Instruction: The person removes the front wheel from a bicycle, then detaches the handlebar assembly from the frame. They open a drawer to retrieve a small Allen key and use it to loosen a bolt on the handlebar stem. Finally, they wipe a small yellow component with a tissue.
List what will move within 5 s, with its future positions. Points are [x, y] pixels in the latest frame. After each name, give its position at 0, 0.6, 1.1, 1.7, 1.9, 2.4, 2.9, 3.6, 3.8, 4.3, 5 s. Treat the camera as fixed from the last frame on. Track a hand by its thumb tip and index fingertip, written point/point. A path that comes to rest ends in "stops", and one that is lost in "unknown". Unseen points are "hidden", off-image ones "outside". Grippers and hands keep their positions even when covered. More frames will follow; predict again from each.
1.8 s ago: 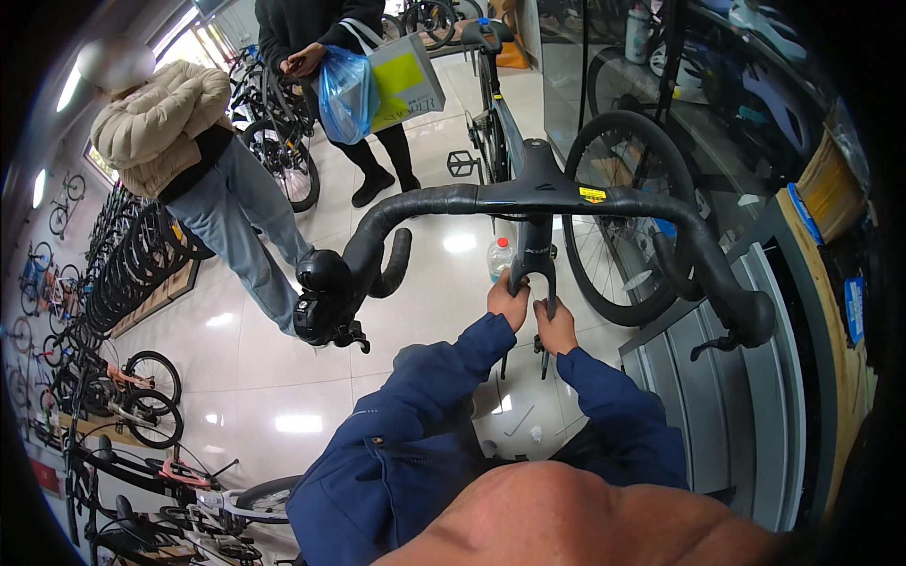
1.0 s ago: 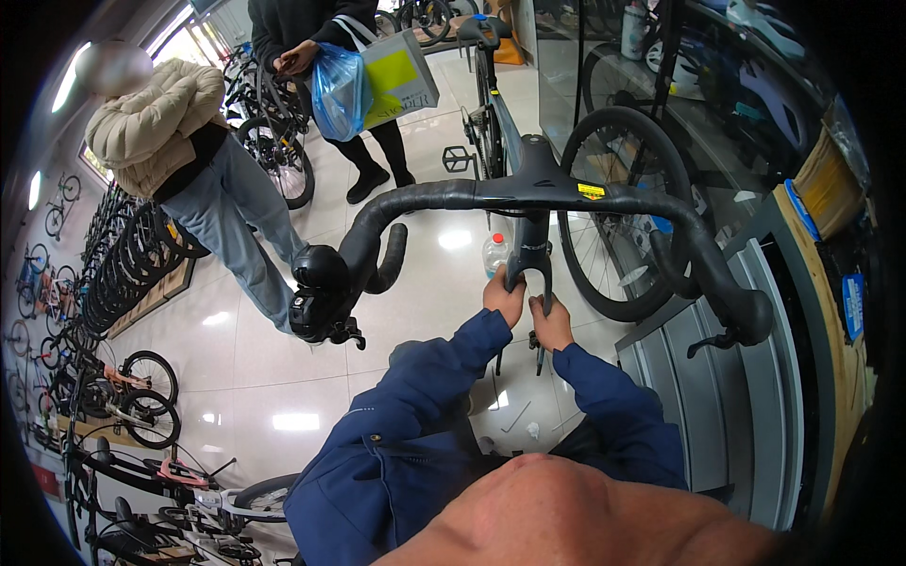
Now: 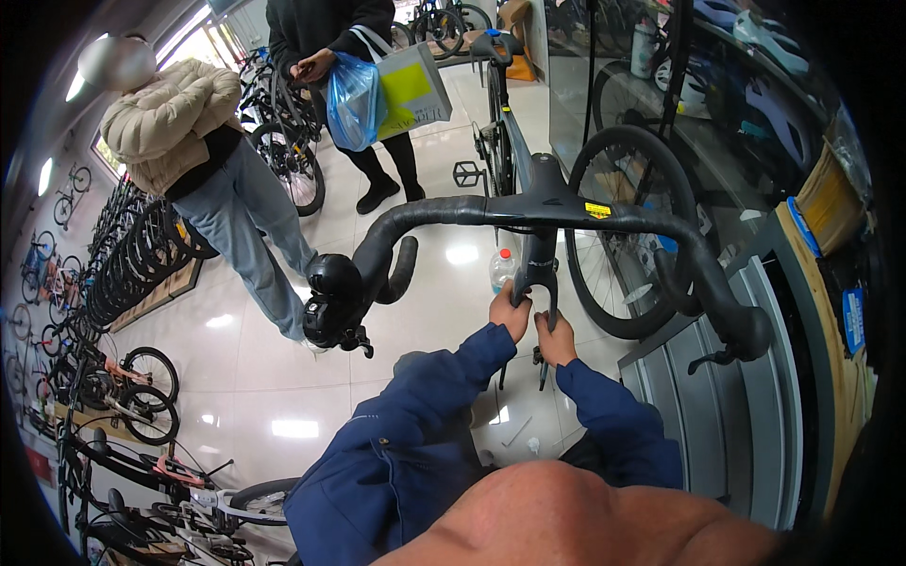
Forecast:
grey road bicycle without front wheel: [537, 195] [536, 194] [532, 197] [518, 203] [518, 205] [491, 205] [461, 188] [430, 210] [419, 213] [361, 229] [342, 241]
left hand: [524, 296]/[524, 290] [525, 297]/[524, 290] [520, 299]/[521, 291] [512, 288]/[513, 287] [508, 287]/[510, 284] [486, 283]/[488, 280] [455, 259]/[456, 257] [410, 283]/[415, 277] [398, 288]/[402, 283] [369, 305]/[362, 301] [364, 292]/[365, 292]
right hand: [536, 315]/[541, 320] [536, 315]/[541, 320] [535, 316]/[539, 321] [523, 316]/[531, 321] [518, 317]/[526, 321] [507, 327]/[515, 303] [565, 295]/[570, 283] [537, 278]/[515, 264] [482, 291]/[473, 291] [383, 302]/[381, 312] [425, 255]/[412, 260]

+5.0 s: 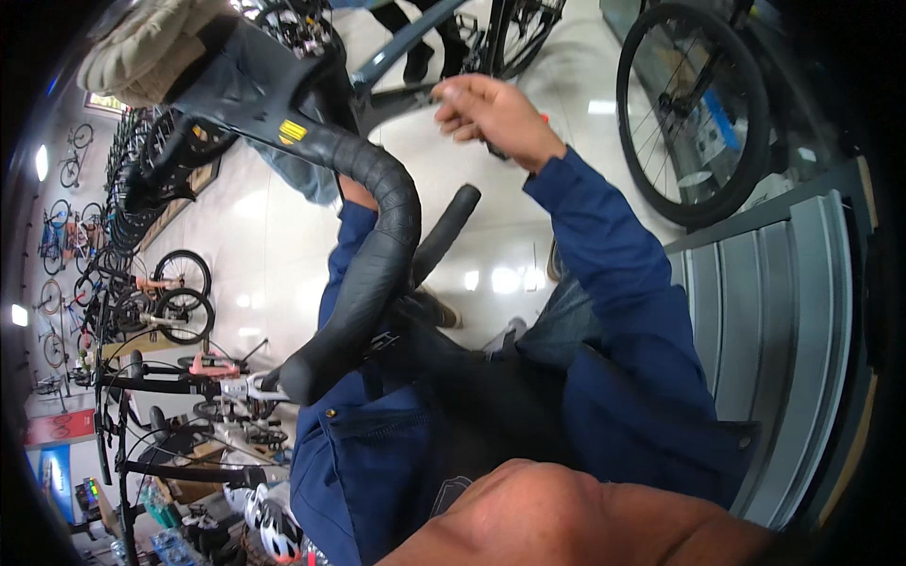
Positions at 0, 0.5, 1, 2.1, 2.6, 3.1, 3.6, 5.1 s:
grey road bicycle without front wheel: [354, 92] [357, 109] [379, 130] [404, 138] [405, 156] [389, 157] [388, 153] [393, 150]
left hand: [382, 143]/[384, 143] [378, 159]/[378, 146] [360, 216]/[358, 209] [417, 185]/[418, 183] [378, 204]/[388, 199] [324, 194]/[348, 189] [321, 188]/[342, 189] [308, 195]/[332, 198]
right hand: [448, 94]/[434, 101] [436, 116]/[375, 173] [348, 228]/[341, 238] [373, 241]/[382, 248] [378, 251]/[381, 253] [371, 244]/[382, 249] [386, 224]/[397, 213] [434, 78]/[435, 87]

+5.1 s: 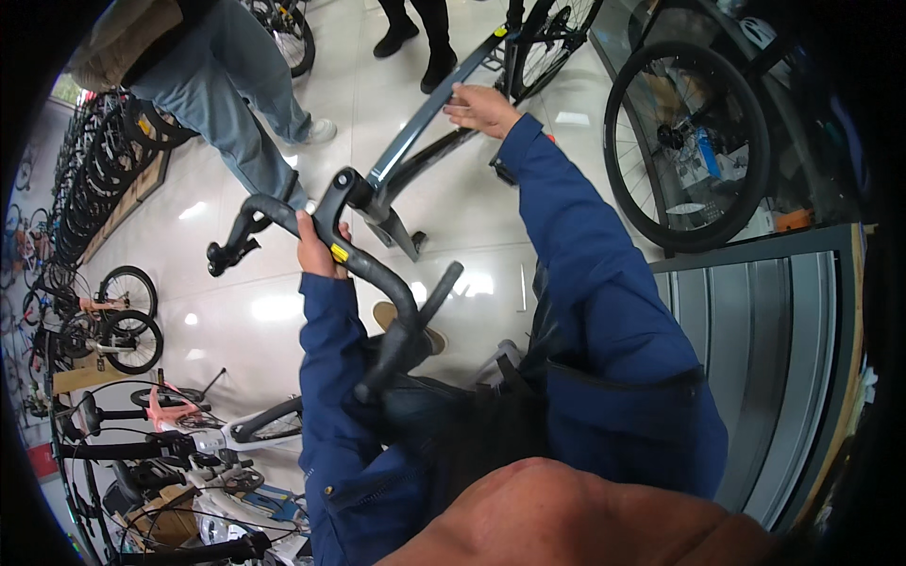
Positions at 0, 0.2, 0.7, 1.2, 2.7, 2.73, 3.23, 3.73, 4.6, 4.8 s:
grey road bicycle without front wheel: [403, 163] [403, 158] [386, 173] [389, 177] [384, 176] [385, 175] [391, 173] [417, 158] [425, 141] [436, 151]
left hand: [298, 211]/[325, 215] [294, 207]/[321, 210] [291, 205]/[315, 205] [289, 209]/[320, 214] [283, 203]/[310, 203] [284, 203]/[311, 202] [290, 196]/[321, 210] [324, 178]/[303, 152] [351, 166]/[341, 131] [370, 188]/[360, 150]
right hand: [454, 86]/[450, 96] [490, 102]/[487, 103] [541, 190]/[535, 175] [537, 217]/[532, 205] [540, 215]/[539, 206] [541, 214]/[539, 207] [539, 206]/[540, 200] [609, 225]/[602, 207] [856, 386]/[858, 388] unknown

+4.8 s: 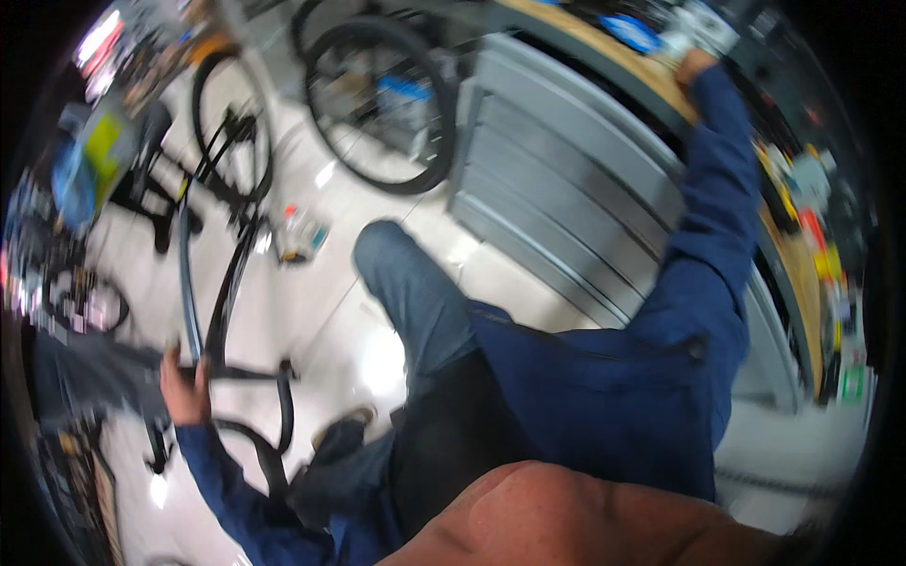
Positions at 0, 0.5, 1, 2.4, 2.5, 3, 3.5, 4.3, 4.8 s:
grey road bicycle without front wheel: [210, 304] [202, 339] [206, 336] [203, 341] [204, 340] [205, 342] [206, 344] [213, 325] [208, 307]
small Allen key: hidden hidden [296, 358] [314, 392] [314, 391] [312, 391] [309, 385] [273, 300] [490, 87]
left hand: [199, 363]/[175, 345] [226, 403]/[204, 400] [183, 371]/[168, 369] [188, 369]/[177, 376] [188, 369]/[176, 376] [187, 369]/[176, 376] [187, 370]/[176, 376] [186, 366]/[168, 364] [204, 380]/[179, 370]
right hand: [682, 68]/[687, 67] [414, 104]/[399, 100] [283, 344]/[283, 346] [310, 385]/[310, 385] [309, 384]/[310, 384] [313, 383]/[315, 383] [306, 376]/[307, 377] [271, 290]/[272, 290] [500, 95]/[498, 87]

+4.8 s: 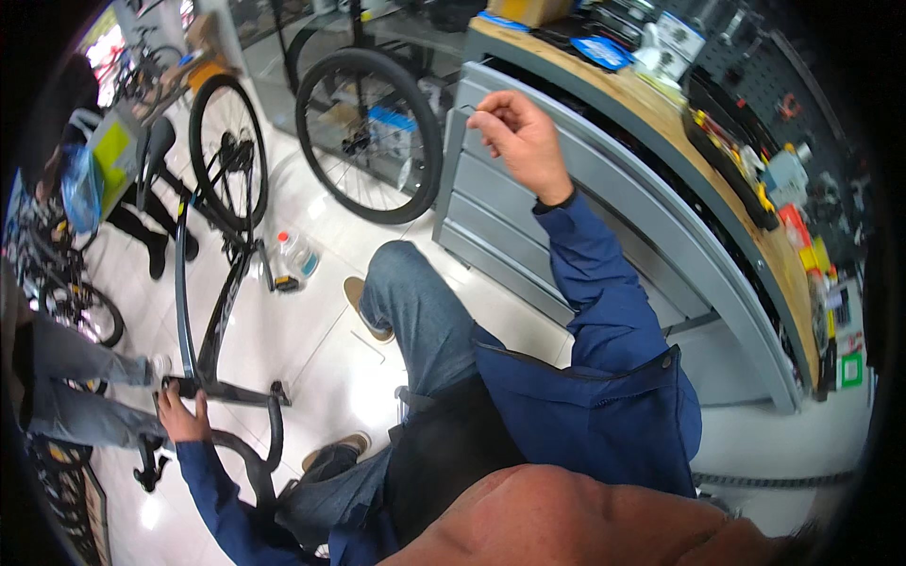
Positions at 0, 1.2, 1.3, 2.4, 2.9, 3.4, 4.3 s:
grey metal drawer of bike parts: [672, 191] [651, 197] [650, 197] [585, 168] [576, 167] [563, 171] [531, 184]
small clear plastic bag: hidden hidden hidden [537, 162] [550, 135] [563, 109] hidden
left hand: [196, 395]/[171, 384] [246, 366]/[228, 350] [253, 358]/[236, 340] [475, 199]/[482, 169] [478, 200]/[484, 171] unknown
right hand: [478, 117]/[476, 110] [644, 184]/[642, 173] [643, 192]/[640, 180] [544, 144]/[542, 140] [522, 176]/[524, 171] [546, 163]/[546, 164] [486, 71]/[471, 65]

